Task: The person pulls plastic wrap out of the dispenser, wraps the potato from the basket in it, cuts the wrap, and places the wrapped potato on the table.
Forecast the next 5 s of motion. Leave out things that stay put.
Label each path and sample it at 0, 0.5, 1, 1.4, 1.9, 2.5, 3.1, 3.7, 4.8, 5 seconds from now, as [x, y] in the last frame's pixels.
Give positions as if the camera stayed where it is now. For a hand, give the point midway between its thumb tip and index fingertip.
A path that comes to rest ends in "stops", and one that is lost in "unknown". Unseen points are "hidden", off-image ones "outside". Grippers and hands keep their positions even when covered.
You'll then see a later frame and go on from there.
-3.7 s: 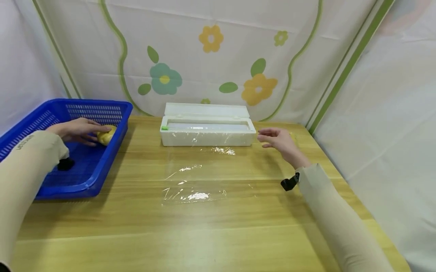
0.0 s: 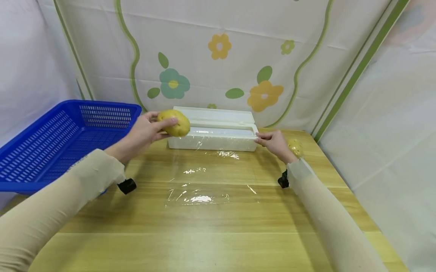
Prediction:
oval yellow potato: [174, 123] [200, 152] [211, 166] [214, 173] [218, 181] stops
left hand: [170, 117] [197, 150] [208, 164] [213, 172] [214, 181] [211, 181] [215, 184] [196, 203] [207, 191] [213, 190]
right hand: [256, 138] [256, 137] [253, 145] [249, 157] [246, 163] [246, 163] [246, 163] [240, 200] [237, 194] [235, 193]

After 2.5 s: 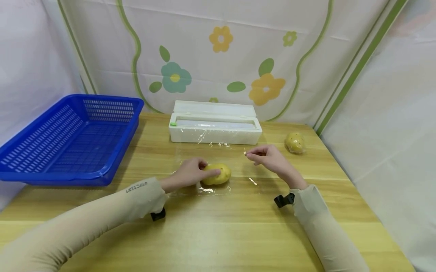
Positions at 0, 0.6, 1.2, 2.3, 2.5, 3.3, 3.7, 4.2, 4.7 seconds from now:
oval yellow potato: [216, 175] [218, 175] [218, 175] [218, 175] [217, 175] [218, 173] [218, 169] [218, 166] [217, 162]
clear plastic wrap sheet: [216, 170] [216, 169] [216, 167] [216, 166] [215, 165] [215, 163] [216, 161] [216, 159] [215, 157]
left hand: [213, 174] [216, 177] [197, 195] [208, 183] [215, 183] [215, 175] [215, 170] [214, 165] [212, 159]
right hand: [247, 157] [247, 156] [241, 193] [238, 186] [237, 185] [237, 182] [231, 179] [227, 173] [223, 165]

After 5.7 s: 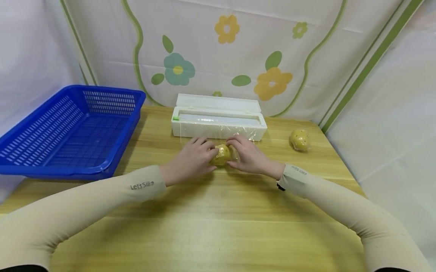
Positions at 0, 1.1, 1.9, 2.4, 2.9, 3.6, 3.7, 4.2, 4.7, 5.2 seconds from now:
oval yellow potato: [221, 155] [220, 151] [218, 149] [216, 146] [216, 142] [216, 142] [216, 142] [216, 142] [215, 144] [209, 146]
clear plastic wrap sheet: [220, 151] [219, 148] [217, 147] [213, 144] [211, 141] [212, 140] [212, 141] [213, 142] [212, 145] [196, 148]
left hand: [216, 161] [215, 153] [212, 151] [213, 148] [212, 144] [212, 144] [212, 144] [211, 142] [207, 140] [181, 118]
right hand: [227, 155] [225, 157] [224, 150] [222, 147] [222, 143] [221, 142] [221, 142] [222, 145] [223, 145] [209, 128]

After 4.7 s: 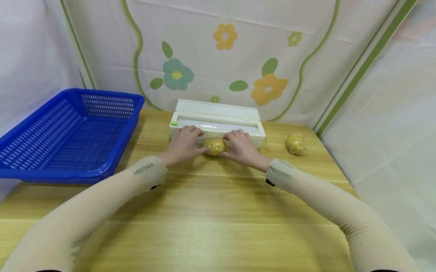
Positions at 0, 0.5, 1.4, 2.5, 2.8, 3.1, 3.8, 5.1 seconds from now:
clear plastic wrap sheet: [215, 146] [201, 148] stops
green cutter slider: [174, 123] [174, 123] [174, 123] [174, 124] [176, 125] [178, 124] [182, 125] [242, 131]
left hand: [206, 143] [180, 121] [180, 124] [181, 128] stops
right hand: [221, 148] [208, 131] [178, 122] [175, 125] [177, 126] [179, 126] [184, 126] [244, 132]

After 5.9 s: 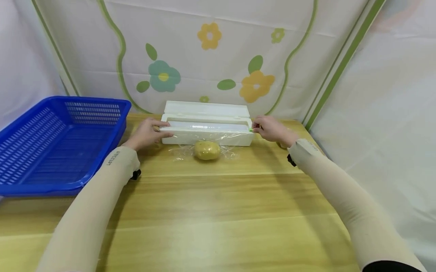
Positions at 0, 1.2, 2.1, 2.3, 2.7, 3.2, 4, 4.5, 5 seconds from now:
left hand: [170, 130] [171, 130] [174, 137] [175, 139] [173, 143] [173, 139] [175, 152] [174, 155] [177, 157]
right hand: [254, 130] [249, 131] [248, 141] [247, 145] [246, 148] [247, 147] [247, 153] [247, 159] [246, 161]

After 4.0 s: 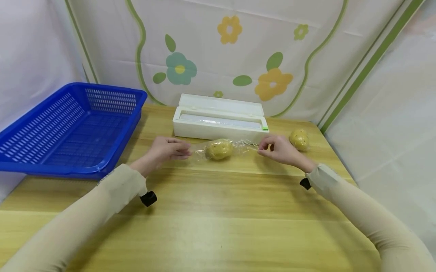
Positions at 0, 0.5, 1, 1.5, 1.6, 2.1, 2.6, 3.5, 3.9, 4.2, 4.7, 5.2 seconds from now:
oval yellow potato: [219, 150] [219, 150] [219, 150] [219, 150] [219, 150] [221, 149] [221, 151] [222, 153] [224, 158] stops
clear plastic wrap sheet: [221, 150] [222, 151] [221, 149] [222, 149] [222, 149] [223, 149] [226, 152] [229, 161] [225, 166] stops
left hand: [187, 146] [186, 149] [189, 151] [190, 145] [194, 141] [214, 149] [213, 150] [219, 147] [224, 149] [224, 150] [224, 145] [212, 166]
right hand: [260, 153] [259, 158] [258, 160] [265, 153] [259, 147] [231, 140] [228, 146] [228, 156] [227, 165] [228, 169] [229, 163] [234, 176]

